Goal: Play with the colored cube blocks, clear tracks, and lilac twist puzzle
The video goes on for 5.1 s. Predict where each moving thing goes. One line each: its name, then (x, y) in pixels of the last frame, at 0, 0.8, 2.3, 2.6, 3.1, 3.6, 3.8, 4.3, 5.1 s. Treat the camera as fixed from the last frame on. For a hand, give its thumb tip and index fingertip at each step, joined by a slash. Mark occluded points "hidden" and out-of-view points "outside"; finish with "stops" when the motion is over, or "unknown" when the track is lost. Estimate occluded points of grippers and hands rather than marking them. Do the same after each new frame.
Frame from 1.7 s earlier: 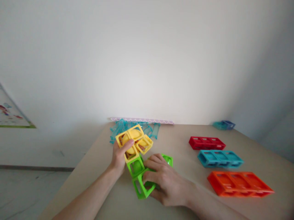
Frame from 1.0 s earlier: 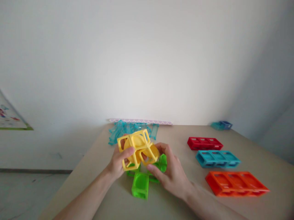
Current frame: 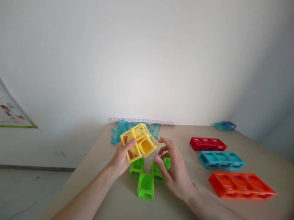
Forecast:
yellow four-cube block: (139, 142) (142, 150) (151, 155) (149, 157) (149, 155) (146, 150) (145, 151) stops
left hand: (137, 139)/(140, 135) (144, 148)/(143, 141) (145, 173)/(141, 132) (143, 172)/(137, 129) (143, 175)/(139, 132) (145, 158)/(137, 133) (146, 160)/(140, 134) (146, 161)/(139, 133) (145, 166)/(142, 144)
right hand: (157, 159)/(158, 141) (158, 164)/(155, 163) (154, 172)/(166, 139) (151, 178)/(162, 142) (154, 167)/(165, 138) (158, 160)/(156, 142) (158, 161)/(155, 145) (160, 158)/(156, 147) (161, 163)/(157, 150)

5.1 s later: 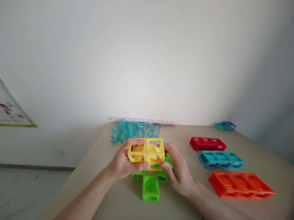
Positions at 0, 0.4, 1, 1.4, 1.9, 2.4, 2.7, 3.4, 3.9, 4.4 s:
yellow four-cube block: (147, 153) (153, 147) (197, 129) (200, 129) stops
green cube block: (138, 176) (138, 176) (138, 176) (138, 171) (138, 170) (136, 169) (136, 169) (139, 166) stops
green cube block: (151, 189) (151, 189) (151, 189) (151, 189) (152, 184) (150, 174) (153, 176) stops
green cube block: (161, 176) (161, 176) (161, 176) (161, 176) (153, 161) (148, 155) (146, 155) (143, 141) (146, 147) (143, 145)
green cube block: (169, 161) (169, 161) (169, 161) (169, 161) (158, 150) (165, 149) (163, 161) (170, 150) (159, 157) (158, 159)
left hand: (146, 165)/(143, 143) (147, 159)/(138, 131) (149, 160)/(153, 153) (147, 165)/(153, 156) (147, 168)/(152, 165) (144, 159)/(145, 159) (147, 161)/(148, 151) (144, 148)/(138, 138) (147, 158)/(142, 153) (146, 154)/(147, 154)
right hand: (163, 162)/(158, 149) (165, 152)/(164, 136) (203, 126)/(197, 123) (186, 155)/(174, 138) (157, 155)/(156, 143) (164, 146)/(159, 141) (161, 151)/(156, 150) (168, 143)/(160, 141) (159, 149)/(156, 149) (157, 152)/(157, 151)

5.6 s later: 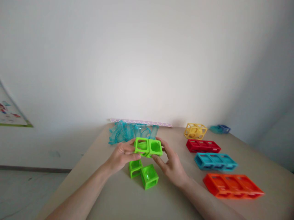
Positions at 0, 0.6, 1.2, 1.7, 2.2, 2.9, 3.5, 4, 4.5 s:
green cube block: (136, 168) (136, 168) (136, 168) (136, 168) (136, 168) (136, 168) (137, 160) (141, 163) (141, 162)
green cube block: (149, 177) (149, 177) (149, 177) (149, 177) (149, 177) (149, 177) (148, 171) (155, 170) (160, 163)
green cube block: (142, 147) (140, 146) (140, 146) (139, 146) (141, 147) (126, 142) (128, 142) (127, 145) (134, 147)
green cube block: (155, 148) (154, 150) (153, 149) (152, 150) (153, 151) (139, 141) (140, 140) (136, 139) (144, 139)
left hand: (142, 156)/(146, 151) (138, 153)/(142, 150) (138, 148)/(141, 148) (138, 152)/(141, 150) (140, 155)/(142, 154) (134, 143)/(131, 134) (135, 141)/(132, 136) (128, 139)/(129, 138) (133, 141)/(137, 142)
right hand: (154, 155)/(157, 139) (159, 166)/(153, 151) (156, 161)/(148, 160) (156, 161)/(159, 142) (150, 163)/(154, 143) (148, 191)/(146, 149) (147, 179)/(141, 162) (154, 169)/(147, 160) (161, 156)/(151, 156)

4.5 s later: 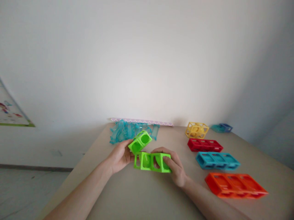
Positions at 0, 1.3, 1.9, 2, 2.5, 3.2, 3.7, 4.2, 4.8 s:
green cube block: (143, 161) (146, 160) (141, 156) (141, 156) (141, 161) (139, 166) stops
green cube block: (161, 163) (161, 153) (153, 150) (153, 150) (154, 161) (151, 166) (151, 161) (151, 164) (151, 164)
green cube block: (136, 146) (140, 146) (137, 143) (136, 143) (141, 147) (139, 152) (136, 147) (139, 151) (139, 151)
green cube block: (145, 138) (150, 141) (147, 138) (147, 138) (154, 147) (151, 152) (149, 146) (151, 152) (151, 152)
left hand: (134, 140)/(139, 142) (144, 153)/(139, 146) (143, 147)/(135, 143) (143, 147)/(135, 143) (146, 158)/(144, 139) (147, 165)/(142, 135) (145, 157)/(137, 131) (145, 164)/(143, 137) (145, 165)/(144, 138)
right hand: (162, 155)/(153, 155) (159, 148)/(157, 145) (152, 155)/(153, 141) (151, 156)/(153, 141) (149, 164)/(149, 149) (147, 166)/(148, 151) (151, 155)/(150, 155) (149, 162)/(149, 155) (150, 164)/(151, 157)

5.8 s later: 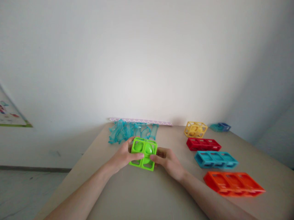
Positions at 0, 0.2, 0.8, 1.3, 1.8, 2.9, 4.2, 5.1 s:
green cube block: (136, 160) (138, 149) (140, 149) (140, 150) (140, 150) (140, 149) (143, 145) (142, 145)
green cube block: (148, 163) (148, 157) (140, 161) (140, 163) (139, 164) (138, 163) (143, 159) (142, 160)
green cube block: (138, 145) (144, 138) (152, 149) (153, 151) (152, 152) (152, 150) (155, 145) (156, 145)
green cube block: (151, 148) (155, 146) (151, 161) (151, 164) (151, 164) (150, 165) (155, 159) (157, 159)
left hand: (144, 155)/(140, 138) (142, 149)/(137, 135) (145, 163)/(144, 142) (145, 164)/(144, 144) (145, 164)/(144, 142) (145, 162)/(144, 144) (144, 152)/(145, 143) (143, 153)/(145, 143)
right hand: (149, 157)/(149, 158) (153, 152)/(149, 151) (150, 158)/(149, 150) (152, 160)/(150, 154) (152, 161)/(152, 157) (150, 162)/(152, 158) (155, 151)/(151, 151) (156, 149)/(153, 152)

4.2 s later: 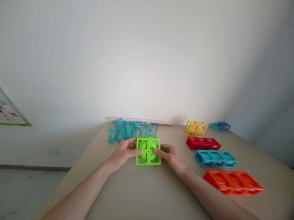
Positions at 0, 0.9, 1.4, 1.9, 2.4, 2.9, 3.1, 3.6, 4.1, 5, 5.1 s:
green cube block: (142, 144) (142, 144) (139, 148) (138, 150) (143, 140) (155, 131) (169, 129) (178, 130) (179, 125) stops
green cube block: (142, 158) (142, 159) (139, 161) (138, 162) (134, 148) (147, 138) (167, 131) (169, 130) (170, 125) stops
green cube block: (154, 144) (155, 144) (151, 148) (150, 150) (150, 150) (162, 138) (168, 140) (177, 138) (178, 133) stops
green cube block: (155, 158) (156, 158) (150, 161) (149, 162) (141, 159) (155, 148) (164, 142) (168, 138) (169, 133) stops
clear blue track piece: (154, 130) (154, 130) (154, 130) (154, 130) (154, 130) (154, 130) (154, 130) (154, 130) (154, 130) (159, 133) (159, 134)
left hand: (143, 151)/(145, 141) (142, 151)/(145, 142) (145, 159)/(143, 139) (144, 158)/(146, 141) (138, 144)/(136, 139) (138, 142)/(140, 138) (138, 142)/(140, 139) (138, 143)/(141, 140) (138, 144)/(140, 141) (136, 142)/(135, 141) (136, 141)/(135, 140)
right hand: (154, 150)/(151, 150) (155, 148)/(152, 151) (149, 159)/(149, 150) (149, 161)/(149, 151) (154, 152)/(151, 148) (163, 142)/(165, 140) (165, 139)/(169, 134) (166, 144)/(169, 132) (163, 144)/(169, 134) (153, 147)/(150, 137) (155, 146)/(151, 138)

